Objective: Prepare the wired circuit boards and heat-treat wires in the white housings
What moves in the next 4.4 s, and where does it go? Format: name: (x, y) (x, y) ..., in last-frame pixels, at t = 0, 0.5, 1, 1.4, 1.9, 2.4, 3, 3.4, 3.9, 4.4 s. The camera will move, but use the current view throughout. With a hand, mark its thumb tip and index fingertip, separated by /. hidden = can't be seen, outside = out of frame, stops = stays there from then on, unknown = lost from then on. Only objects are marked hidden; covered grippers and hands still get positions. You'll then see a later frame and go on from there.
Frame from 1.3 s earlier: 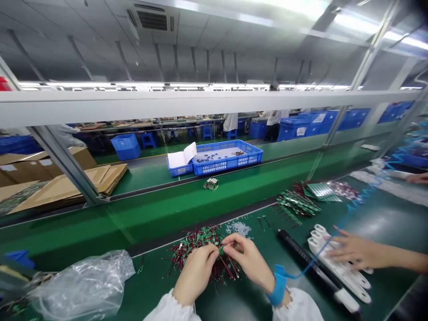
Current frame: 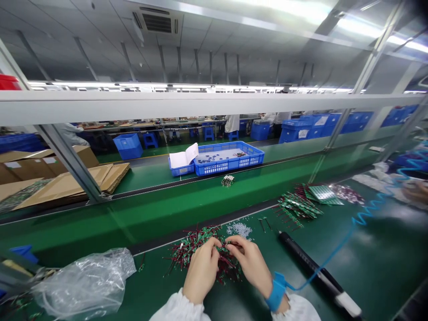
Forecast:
small green circuit board strip with red and black wires: (223, 247) (225, 248) (226, 251) (225, 252) (228, 252) (227, 257) (232, 258) (231, 255) (222, 248) (229, 247)
left hand: (213, 248)/(222, 249) (223, 245)/(225, 255) (225, 251)/(226, 259) (222, 251)/(226, 265) (224, 249)/(225, 262) (222, 256)/(225, 264) (224, 257)/(229, 264) (224, 253)/(228, 259) (217, 239)/(208, 227) (224, 247)/(229, 262)
right hand: (228, 246)/(224, 245) (227, 253)/(222, 251) (226, 250)/(220, 256) (225, 251)/(222, 261) (229, 252)/(232, 267) (228, 256)/(229, 271) (234, 258)/(237, 271) (231, 252)/(231, 265) (219, 247)/(212, 247) (230, 245)/(227, 248)

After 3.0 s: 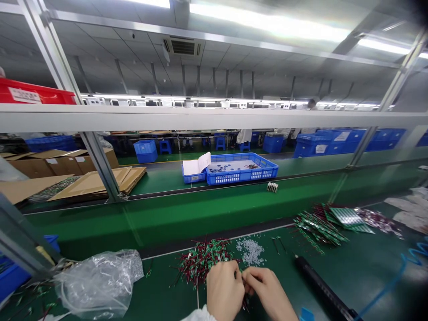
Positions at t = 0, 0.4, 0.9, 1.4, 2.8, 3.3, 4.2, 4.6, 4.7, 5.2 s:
small green circuit board strip with red and black wires: (242, 276) (241, 274) (233, 264) (240, 263) (240, 266) (239, 273) (246, 274) (242, 272) stops
left hand: (234, 274)/(239, 284) (234, 270)/(238, 278) (228, 253)/(218, 239) (235, 263)/(240, 281) (235, 265)/(241, 272) (235, 274)/(238, 281) (240, 268)/(243, 283) (236, 269)/(241, 277) (235, 269)/(239, 276) (233, 274)/(237, 279)
right hand: (245, 277)/(248, 293) (242, 270)/(241, 286) (230, 262)/(222, 261) (241, 261)/(238, 265) (243, 265)/(239, 271) (239, 271)/(240, 279) (243, 272)/(247, 283) (243, 270)/(243, 275) (241, 272)/(240, 270) (240, 278)/(236, 275)

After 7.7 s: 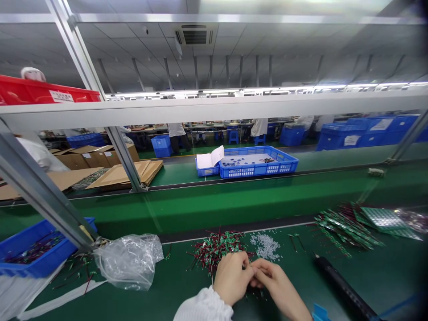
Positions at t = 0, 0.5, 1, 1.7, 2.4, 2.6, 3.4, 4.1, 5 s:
small green circuit board strip with red and black wires: (251, 267) (254, 268) (250, 261) (249, 263) (247, 274) (253, 281) (264, 272) (253, 256) (257, 257)
left hand: (248, 269)/(247, 274) (249, 268)/(249, 274) (243, 260)/(246, 267) (246, 263)/(250, 275) (243, 278)/(249, 290) (247, 283)/(253, 296) (264, 274)/(263, 286) (254, 257)/(251, 264) (256, 254)/(256, 264)
right hand: (249, 267)/(248, 276) (257, 268)/(253, 277) (248, 262)/(247, 269) (248, 263)/(244, 267) (247, 275)/(244, 279) (252, 281)/(250, 286) (266, 269)/(260, 272) (254, 262)/(250, 257) (261, 259)/(259, 266)

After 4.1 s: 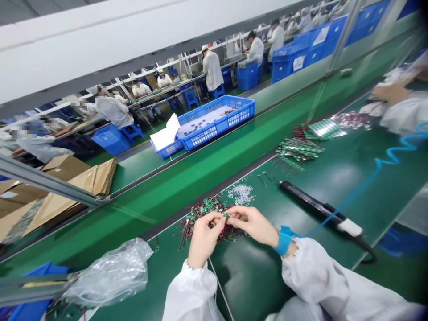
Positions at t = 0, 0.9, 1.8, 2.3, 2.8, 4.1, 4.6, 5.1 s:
small green circuit board strip with red and black wires: (226, 217) (231, 214) (229, 214) (217, 213) (218, 218) (222, 215) (226, 220) (229, 221)
left hand: (227, 218)/(227, 223) (229, 213)/(232, 220) (227, 210)/(227, 220) (210, 210)/(213, 218) (208, 210)/(205, 197) (222, 218)/(229, 230) (222, 224)/(231, 239) (223, 221)/(229, 226)
right hand: (228, 221)/(225, 219) (235, 214)/(235, 220) (229, 215)/(231, 224) (227, 216)/(222, 220) (219, 222)/(218, 223) (226, 217)/(221, 212) (230, 222)/(230, 221) (231, 222)/(228, 220)

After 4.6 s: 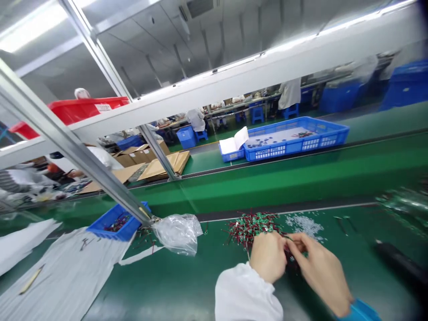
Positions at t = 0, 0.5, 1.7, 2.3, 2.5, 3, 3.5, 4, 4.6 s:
small green circuit board strip with red and black wires: (285, 238) (289, 241) (288, 246) (290, 243) (291, 242) (288, 240) (288, 243) (290, 237) (288, 241)
left hand: (281, 240)/(288, 260) (284, 237)/(287, 246) (287, 241)/(285, 250) (288, 241)/(287, 246) (286, 238)/(287, 244) (285, 239)/(286, 247) (283, 236)/(284, 244) (288, 241)/(289, 247) (284, 247)/(287, 250)
right hand: (290, 243)/(288, 243) (292, 244)/(285, 240) (287, 248)/(286, 257) (292, 246)/(289, 250) (293, 244)/(290, 250) (288, 243)/(283, 245) (293, 243)/(289, 249) (298, 242)/(294, 241) (295, 245)/(292, 244)

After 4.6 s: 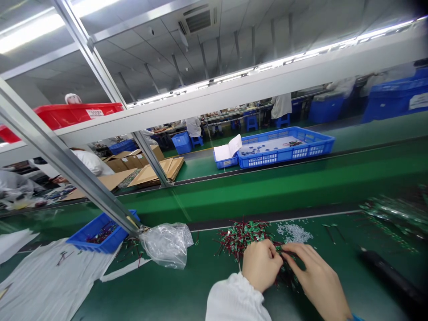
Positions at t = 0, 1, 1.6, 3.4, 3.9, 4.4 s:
small green circuit board strip with red and black wires: (280, 251) (283, 249) (284, 250) (280, 250) (283, 244) (283, 243)
left hand: (275, 257)/(278, 260) (277, 250)/(281, 255) (280, 247)/(283, 258) (273, 250)/(278, 260) (281, 246)/(283, 255) (278, 244)/(283, 255)
right hand: (286, 256)/(283, 254) (303, 241)/(289, 242) (285, 254)/(282, 257) (285, 255)/(279, 258) (285, 242)/(280, 245) (283, 241)/(284, 248)

